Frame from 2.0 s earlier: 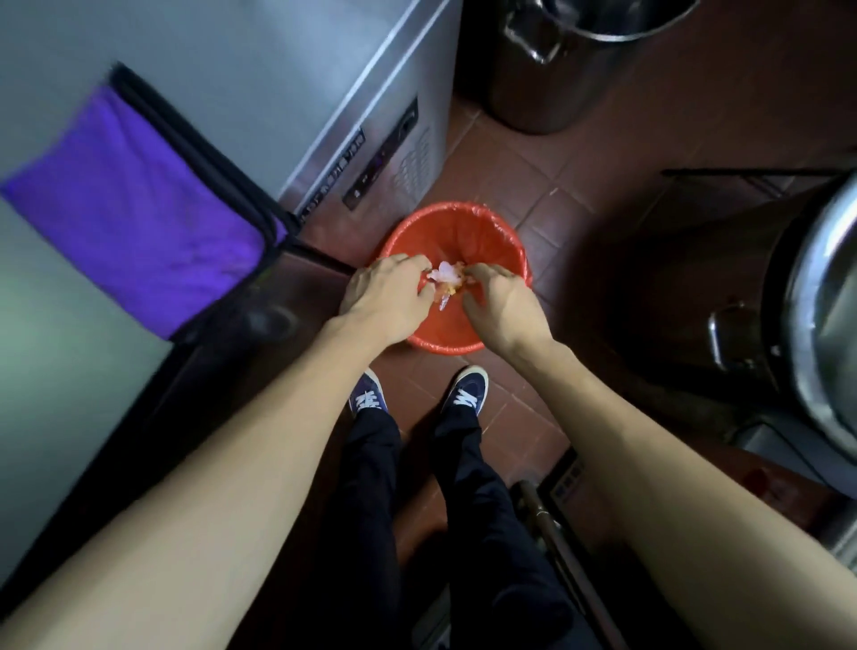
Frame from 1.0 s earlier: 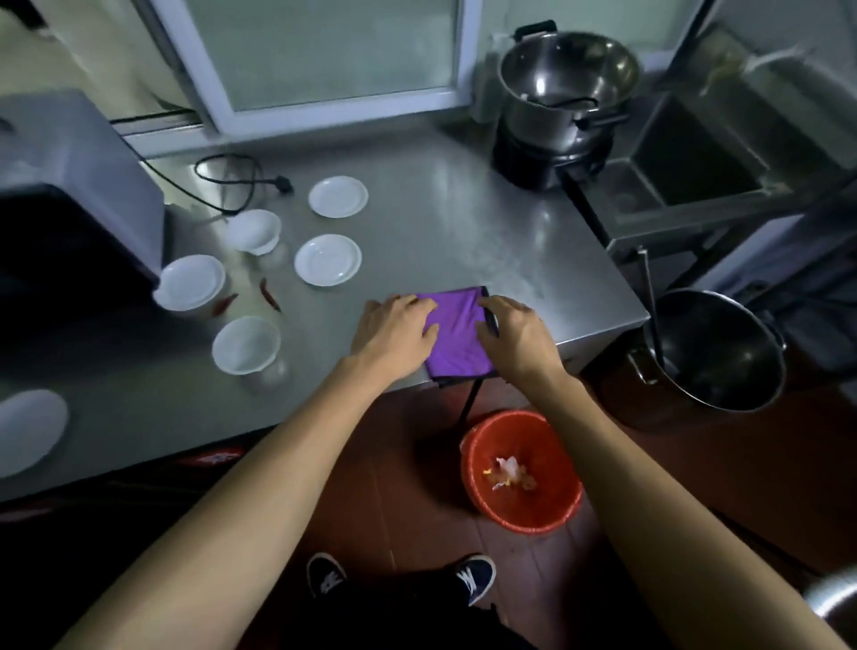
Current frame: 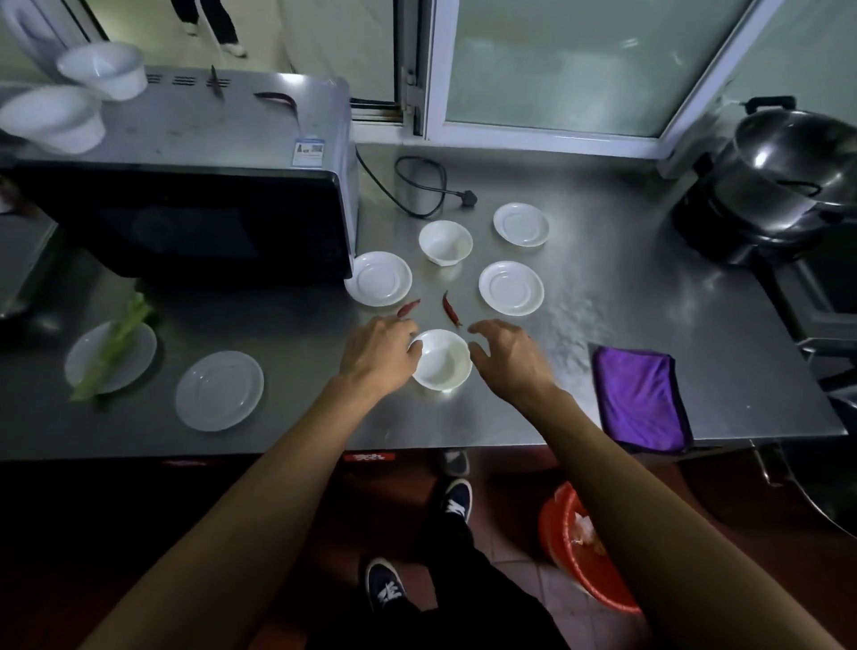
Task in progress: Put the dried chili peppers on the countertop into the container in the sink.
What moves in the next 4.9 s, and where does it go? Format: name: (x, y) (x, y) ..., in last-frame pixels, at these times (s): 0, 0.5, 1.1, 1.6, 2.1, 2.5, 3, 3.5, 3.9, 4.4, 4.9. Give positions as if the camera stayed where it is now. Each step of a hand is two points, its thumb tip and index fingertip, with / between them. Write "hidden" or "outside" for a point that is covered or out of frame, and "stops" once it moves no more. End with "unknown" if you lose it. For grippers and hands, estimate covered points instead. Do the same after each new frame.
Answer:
small dried red chili pepper: (407, 308) (407, 308) (413, 302) (417, 301) (423, 296) (402, 268) (271, 294) (84, 331) outside outside outside
curved dried red chili pepper: (450, 310) (450, 310) (447, 309) (445, 307) (448, 300) (437, 267) (355, 258) (133, 312) outside outside outside
left hand: (414, 340)/(405, 345) (413, 296)/(408, 303) (414, 304)/(414, 303) (414, 295)/(413, 299) (412, 290)/(414, 299) (391, 266)/(398, 261) (296, 266)/(305, 260) (40, 347)/(63, 336) outside outside outside
right hand: (473, 344)/(473, 329) (462, 298)/(461, 296) (452, 308)/(452, 311) (451, 303)/(449, 301) (454, 294)/(454, 297) (443, 264)/(440, 262) (357, 258)/(350, 254) (129, 317)/(118, 312) outside outside outside

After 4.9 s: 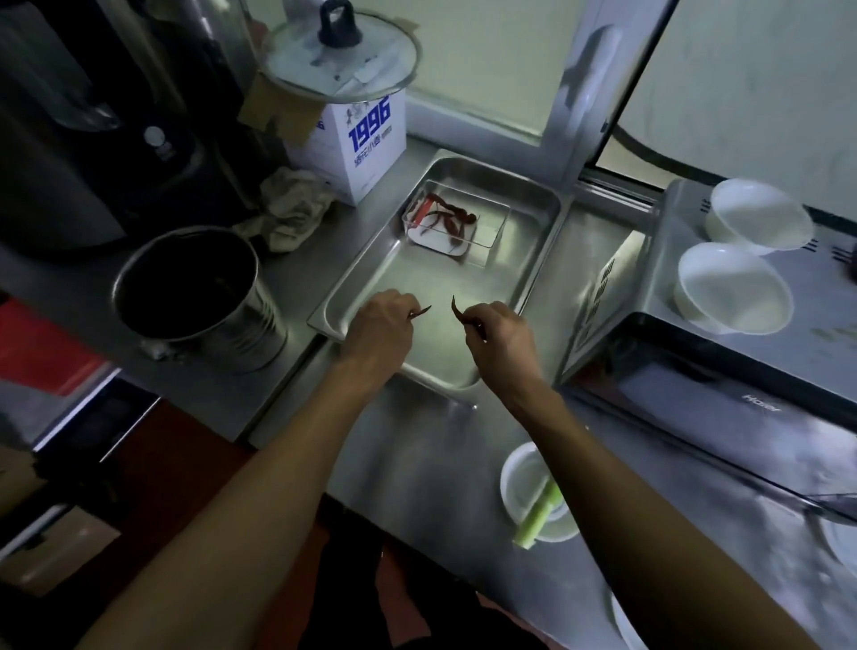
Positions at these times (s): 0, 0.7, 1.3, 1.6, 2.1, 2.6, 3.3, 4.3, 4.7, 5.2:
small dried red chili pepper: (419, 311) (433, 240) (447, 207) (448, 202) (449, 213) hidden hidden hidden hidden hidden
curved dried red chili pepper: (465, 318) (456, 253) (465, 218) (466, 212) (459, 215) hidden hidden hidden hidden hidden
left hand: (398, 313)/(412, 308) (419, 240)/(430, 236) (434, 207)/(447, 210) (440, 198)/(444, 205) (442, 205)/(446, 211) (444, 204)/(443, 208) (464, 266)/(468, 252) outside/(689, 629) outside/(760, 642) (835, 525)/(843, 492)
right hand: (473, 325)/(467, 318) (463, 258)/(460, 254) (471, 221)/(465, 223) (472, 214)/(466, 216) (470, 219)/(463, 222) (464, 213)/(465, 215) (481, 285)/(492, 270) outside outside outside

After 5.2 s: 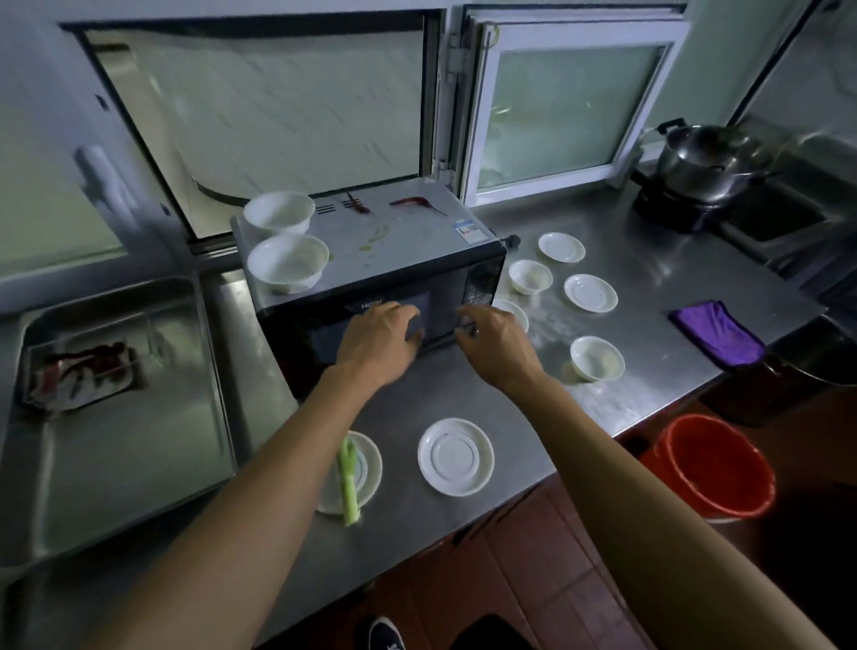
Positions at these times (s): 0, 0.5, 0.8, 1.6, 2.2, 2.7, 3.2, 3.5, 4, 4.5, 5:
short dried red chili pepper: (358, 204) (358, 204) (358, 204) (364, 197) (368, 191) (346, 186) (204, 274) (106, 370) (69, 412) (81, 382) (55, 353)
long-stemmed dried red chili pepper: (412, 201) (412, 201) (412, 201) (405, 198) (397, 189) (371, 185) (253, 265) (164, 356) (115, 384) (120, 364) (103, 339)
left hand: (417, 331)/(413, 313) (409, 229)/(403, 220) (387, 203)/(382, 202) (363, 200)/(363, 204) (363, 199)/(369, 193) (337, 184)/(346, 180) (193, 284)/(211, 277) (94, 388)/(114, 371) (56, 426)/(72, 408) (68, 390)/(84, 377) (44, 356)/(66, 350)
right hand: (463, 330)/(461, 310) (444, 237)/(439, 222) (439, 206)/(433, 197) (413, 191)/(404, 193) (405, 185)/(397, 187) (379, 185)/(372, 188) (256, 264)/(246, 261) (167, 356)/(159, 353) (126, 379)/(110, 378) (132, 359)/(112, 357) (107, 337)/(99, 336)

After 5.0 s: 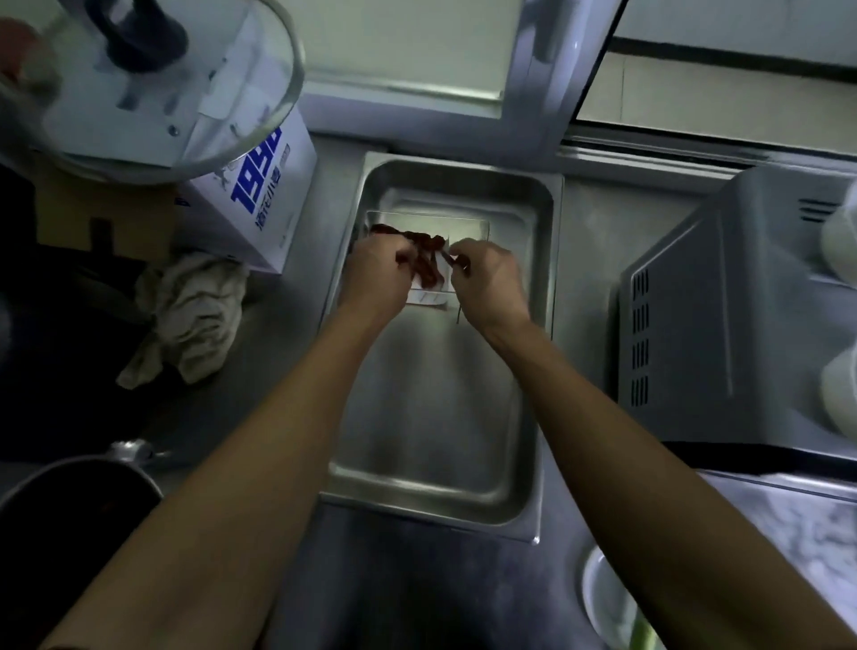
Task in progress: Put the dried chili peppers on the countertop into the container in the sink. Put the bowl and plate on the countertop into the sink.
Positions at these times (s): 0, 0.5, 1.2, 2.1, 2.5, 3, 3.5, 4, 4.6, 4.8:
short dried red chili pepper: (406, 257) (399, 237) hidden hidden hidden hidden hidden hidden hidden hidden
long-stemmed dried red chili pepper: (455, 261) (426, 235) (424, 242) hidden hidden hidden hidden hidden hidden hidden
left hand: (397, 259)/(416, 259) (389, 240)/(399, 236) (407, 240)/(404, 245) (458, 391)/(445, 355) (501, 493)/(494, 447) outside/(667, 608) outside outside outside outside
right hand: (464, 267)/(452, 256) (436, 237)/(427, 242) (437, 249)/(436, 251) (509, 389)/(503, 357) (563, 509)/(560, 471) outside outside outside outside outside

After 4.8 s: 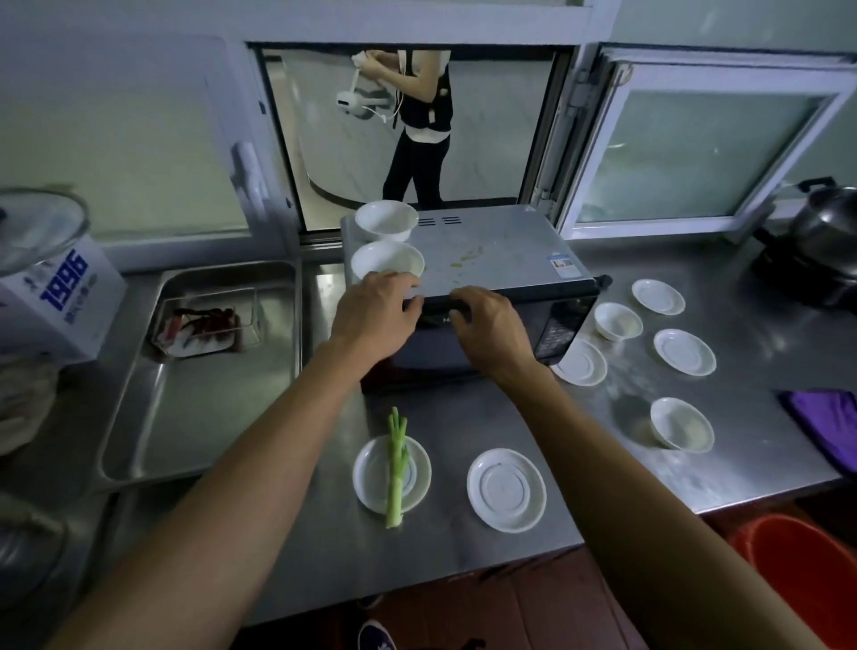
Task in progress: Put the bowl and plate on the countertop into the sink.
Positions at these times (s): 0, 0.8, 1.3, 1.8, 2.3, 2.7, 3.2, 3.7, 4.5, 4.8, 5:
small white bowl: (386, 221) (386, 221) (386, 221) (389, 220) (374, 222) (348, 226) (250, 292) (137, 373) (188, 380) (206, 384) (210, 387)
small white bowl: (387, 264) (387, 264) (387, 264) (384, 268) (390, 266) (392, 259) (309, 306) (194, 379) (227, 367) stops
left hand: (418, 294)/(415, 282) (375, 245)/(372, 240) (370, 217)/(363, 204) (365, 223)/(362, 215) (344, 228)/(344, 214) (314, 237)/(315, 218) (214, 315)/(217, 292) (95, 403)/(106, 375) (158, 392)/(166, 375) (182, 394)/(188, 376) (191, 396)/(194, 377)
right hand: (459, 312)/(455, 293) (418, 256)/(419, 244) (413, 249)/(410, 242) (413, 250)/(404, 242) (423, 248)/(408, 236) (425, 241)/(412, 227) (343, 278)/(325, 268) (234, 343)/(216, 333) (259, 344)/(249, 334) (261, 345)/(254, 337) (260, 348)/(251, 340)

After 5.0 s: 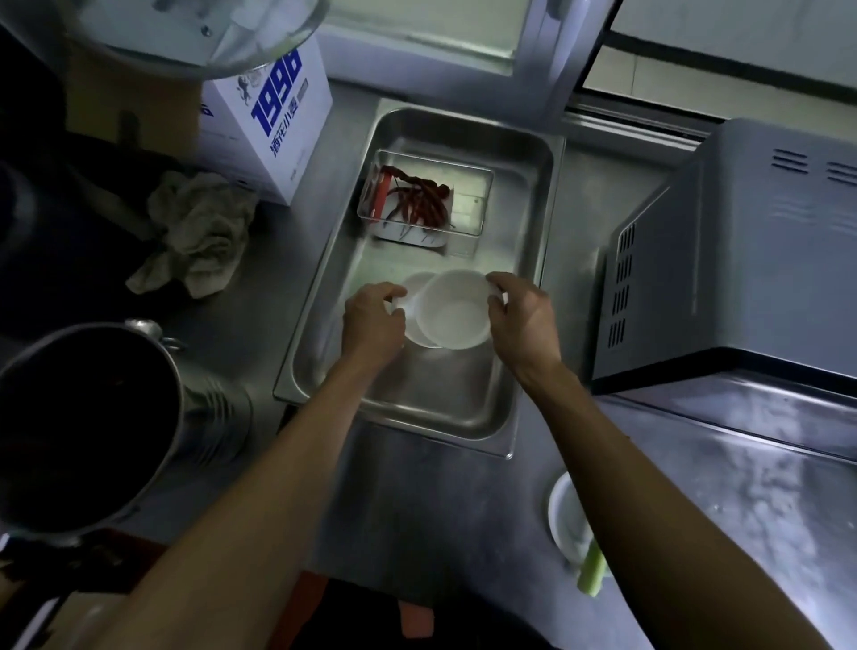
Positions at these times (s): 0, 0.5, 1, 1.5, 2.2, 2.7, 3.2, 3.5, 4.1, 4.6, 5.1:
small white bowl: (416, 311) (407, 314) (421, 317) (423, 316) (422, 289) (424, 295) (424, 295) (424, 295) (424, 295) hidden hidden
small white bowl: (455, 308) (440, 304) (424, 308) (423, 311) (422, 285) (425, 290) (425, 290) (425, 290) (425, 290) hidden hidden
left hand: (394, 315)/(402, 291) (388, 303)/(392, 283) (387, 307)/(391, 292) (380, 312)/(388, 288) (401, 291)/(396, 268) (411, 311)/(402, 286) (471, 395)/(468, 358) (558, 493)/(564, 451) outside outside outside
right hand: (502, 299)/(492, 278) (482, 294)/(476, 270) (456, 301)/(454, 279) (463, 316)/(456, 294) (447, 302)/(449, 278) (456, 315)/(457, 290) (531, 415)/(536, 387) (626, 548)/(633, 510) outside outside outside

